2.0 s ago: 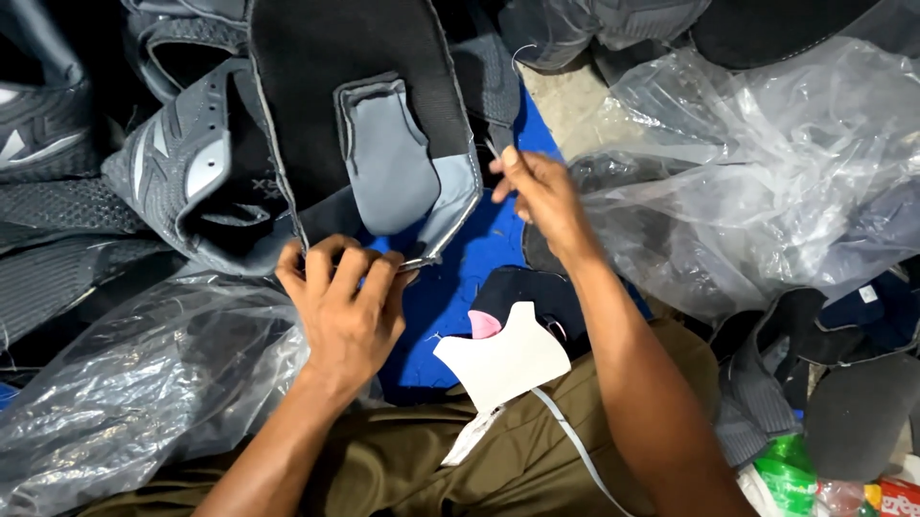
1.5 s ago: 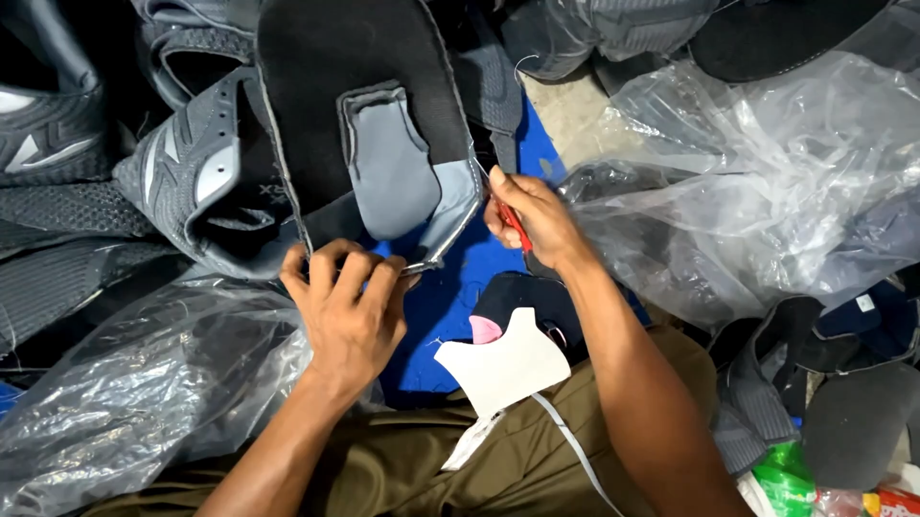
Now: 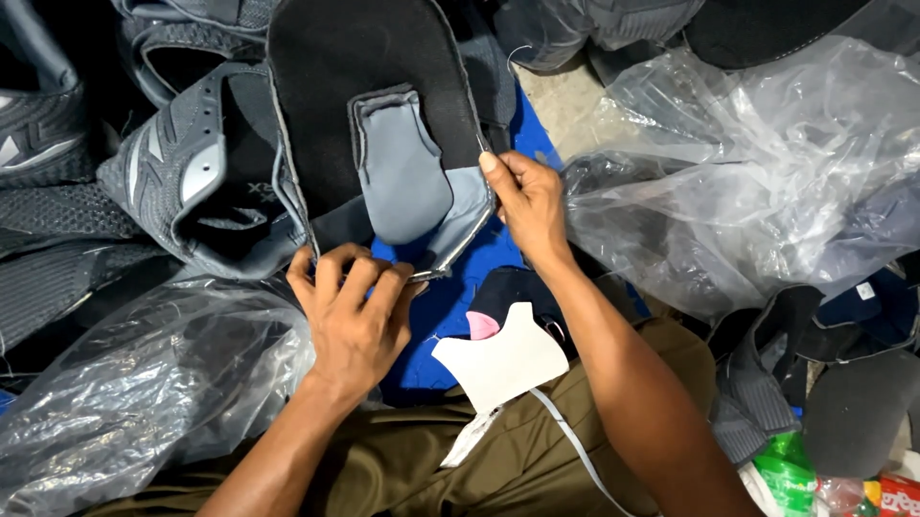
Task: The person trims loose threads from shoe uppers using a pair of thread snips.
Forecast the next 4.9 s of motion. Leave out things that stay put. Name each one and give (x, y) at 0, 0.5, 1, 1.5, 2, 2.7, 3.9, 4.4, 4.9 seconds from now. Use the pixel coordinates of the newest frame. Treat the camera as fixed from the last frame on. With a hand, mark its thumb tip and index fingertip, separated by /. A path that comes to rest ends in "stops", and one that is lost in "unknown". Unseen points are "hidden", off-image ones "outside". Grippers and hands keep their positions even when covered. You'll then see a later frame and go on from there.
red-handled thread snips: (487, 155) (502, 180) (535, 164) (553, 159) (540, 164) (496, 204) (541, 165) (548, 159) (550, 166)
grey knit shoe upper: (381, 136) (380, 138) (389, 139) (396, 140) (402, 140) (349, 127) (423, 216) (428, 213) (439, 248)
left hand: (410, 286)/(404, 267) (411, 288)/(405, 269) (416, 290)/(408, 270) (417, 293)/(408, 276) (414, 289)/(412, 272) (400, 270)/(368, 257) (347, 268)/(382, 225) (341, 236)/(364, 235) (373, 298)/(396, 258)
right hand: (484, 159)/(489, 189) (508, 151)/(489, 182) (508, 150)/(493, 146) (518, 154)/(526, 143) (511, 151)/(514, 168) (463, 227)/(465, 222) (517, 145)/(534, 167) (527, 143)/(546, 167) (523, 154)/(529, 149)

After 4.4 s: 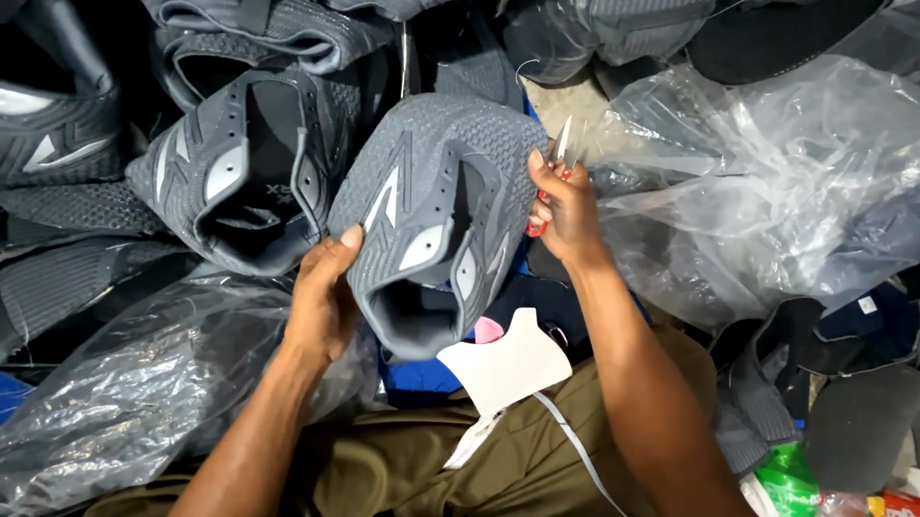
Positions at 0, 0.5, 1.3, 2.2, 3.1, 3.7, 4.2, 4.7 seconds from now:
red-handled thread snips: (555, 168) (557, 175) (553, 162) (553, 204) (607, 170) (561, 193) (546, 194) (515, 214)
grey knit shoe upper: (436, 218) (445, 253) (453, 208) (448, 201) (505, 188) (448, 204) (443, 237) (457, 289)
left hand: (350, 238)/(372, 238) (379, 300)/(403, 262) (349, 237)/(385, 198) (338, 241)/(378, 208) (396, 259)/(414, 244) (405, 269)/(389, 222) (403, 269)/(398, 242) (417, 272)/(392, 230)
right hand: (535, 152)/(552, 176) (530, 163)/(536, 158) (542, 168)/(525, 171) (560, 183)/(553, 209) (609, 183)/(607, 174) (549, 216)/(561, 206) (515, 195)/(527, 183) (492, 225)/(517, 228)

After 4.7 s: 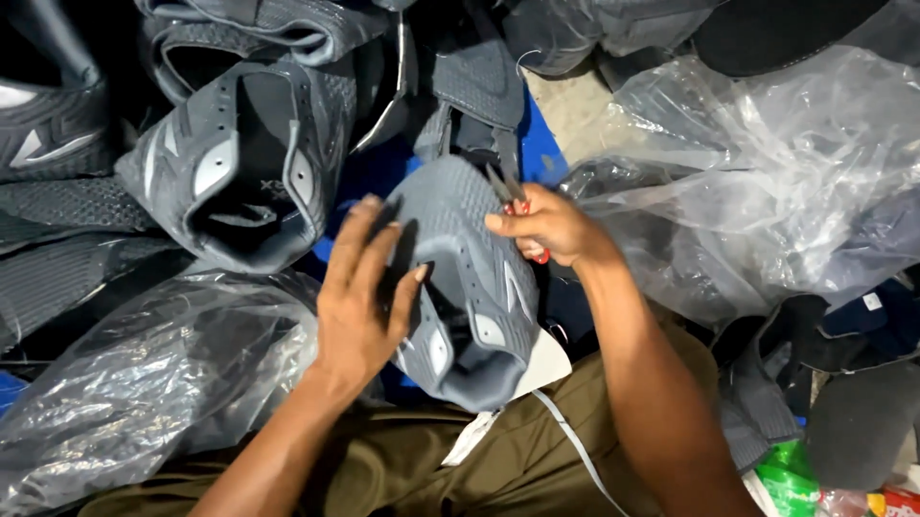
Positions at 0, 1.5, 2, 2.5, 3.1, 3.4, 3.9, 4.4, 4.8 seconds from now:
red-handled thread snips: (516, 208) (484, 205) (464, 244) (442, 245) (446, 246) (455, 241) (443, 243) (431, 247) (433, 251)
grey knit shoe upper: (457, 284) (441, 280) stops
left hand: (417, 267)/(393, 224) (409, 237)/(401, 244) (407, 229)/(401, 240) (406, 235)/(403, 244) (405, 233)/(401, 240) (398, 227)/(397, 234) (390, 223)/(390, 231) (386, 220)/(389, 230) (380, 217)/(385, 226)
right hand: (492, 219)/(517, 223) (462, 225)/(477, 218) (455, 280)/(453, 241) (443, 260)/(452, 238) (442, 260)/(453, 239) (449, 258)/(458, 231) (433, 263)/(442, 233) (420, 260)/(433, 238) (422, 265)/(426, 240)

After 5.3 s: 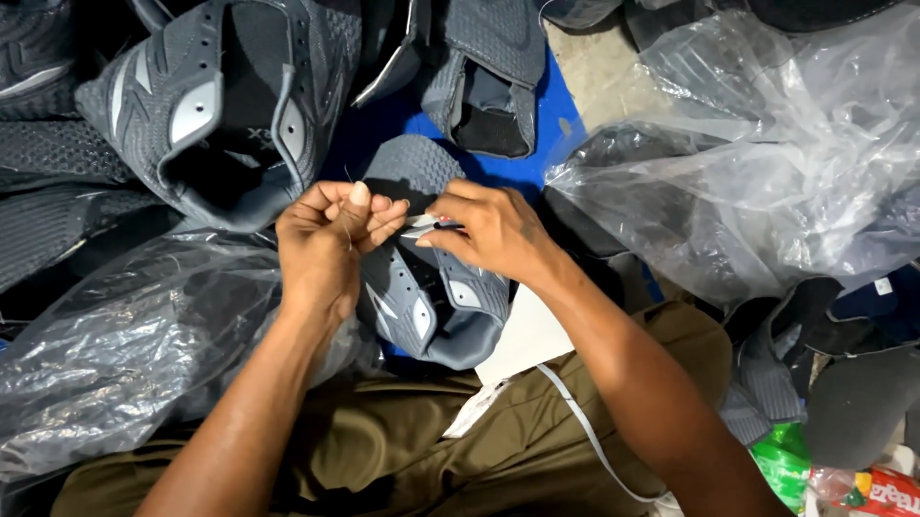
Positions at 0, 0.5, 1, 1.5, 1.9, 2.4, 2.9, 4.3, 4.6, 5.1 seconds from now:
red-handled thread snips: (430, 224) (431, 226) (426, 232) (431, 232) (429, 231) (433, 234) (484, 178) (564, 165) (565, 162) (556, 163)
grey knit shoe upper: (431, 261) (431, 261) (429, 262) (428, 264) (429, 262) (430, 264) (432, 254) (454, 209) (453, 224) (444, 222)
left hand: (360, 188)/(365, 195) (356, 188)/(364, 194) (354, 187)/(363, 191) (355, 187)/(363, 193) (357, 187)/(365, 193) (364, 191)/(369, 196) (348, 183)/(358, 191) (412, 239)/(418, 218) (412, 238)/(422, 226) (409, 239)/(417, 219)
right hand: (422, 243)/(434, 215) (421, 241)/(434, 219) (420, 244)/(432, 223) (419, 247)/(432, 230) (418, 247)/(435, 230) (415, 258)/(437, 227) (447, 206)/(462, 168) (539, 172)/(561, 183) (532, 177)/(546, 161) (524, 177)/(537, 167)

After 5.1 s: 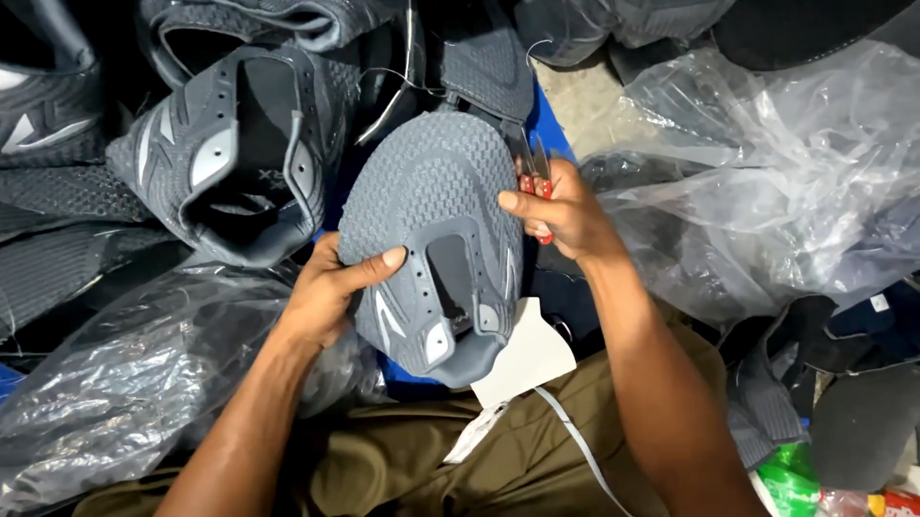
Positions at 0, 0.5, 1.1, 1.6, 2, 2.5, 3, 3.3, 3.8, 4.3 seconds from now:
red-handled thread snips: (535, 184) (541, 180) (540, 181) (540, 180) (539, 181) (540, 178) (541, 172) (553, 159) (553, 169) (574, 154)
grey knit shoe upper: (431, 244) (435, 234) (435, 236) (436, 233) (435, 238) (426, 238) (441, 252) (459, 258) (441, 235) (447, 192)
left hand: (397, 261)/(406, 242) (396, 252)/(396, 236) (403, 262)/(409, 253) (403, 259)/(405, 265) (406, 266)/(414, 258) (409, 263)/(411, 250) (431, 293)/(426, 278) (454, 296)/(453, 252) (361, 232)/(388, 213) (390, 263)/(408, 237)
right hand: (505, 198)/(518, 189) (511, 194)/(521, 174) (511, 198)/(522, 176) (511, 200)/(527, 182) (510, 200)/(526, 187) (498, 195)/(509, 179) (504, 168)/(509, 178) (510, 171)/(511, 172) (550, 150)/(550, 178) (552, 150)/(562, 175)

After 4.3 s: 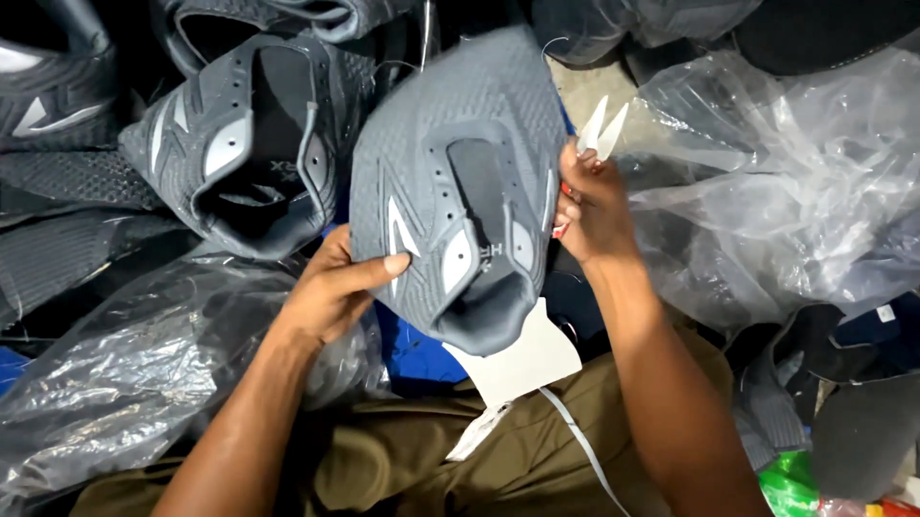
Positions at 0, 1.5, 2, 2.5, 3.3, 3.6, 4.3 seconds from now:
red-handled thread snips: (586, 161) (565, 396) hidden hidden hidden (620, 290) (441, 270)
grey knit shoe upper: (460, 194) (455, 393) outside (778, 445) (760, 408) (785, 436) (785, 436)
grey knit shoe upper: (246, 144) (246, 144) (246, 144) (246, 144) (246, 144) (246, 144) (158, 148)
left hand: (397, 263)/(416, 237) (361, 304)/(413, 300) (396, 364)/(401, 321) (344, 337)/(339, 300) (333, 338)/(329, 302) (329, 341)/(329, 311) (253, 270)/(194, 202)
right hand: (565, 156)/(574, 182) (534, 384)/(555, 407) (800, 444)/(827, 506) (703, 446)/(707, 441) (716, 400)/(712, 385) (589, 300)/(617, 266) (433, 297)/(437, 262)

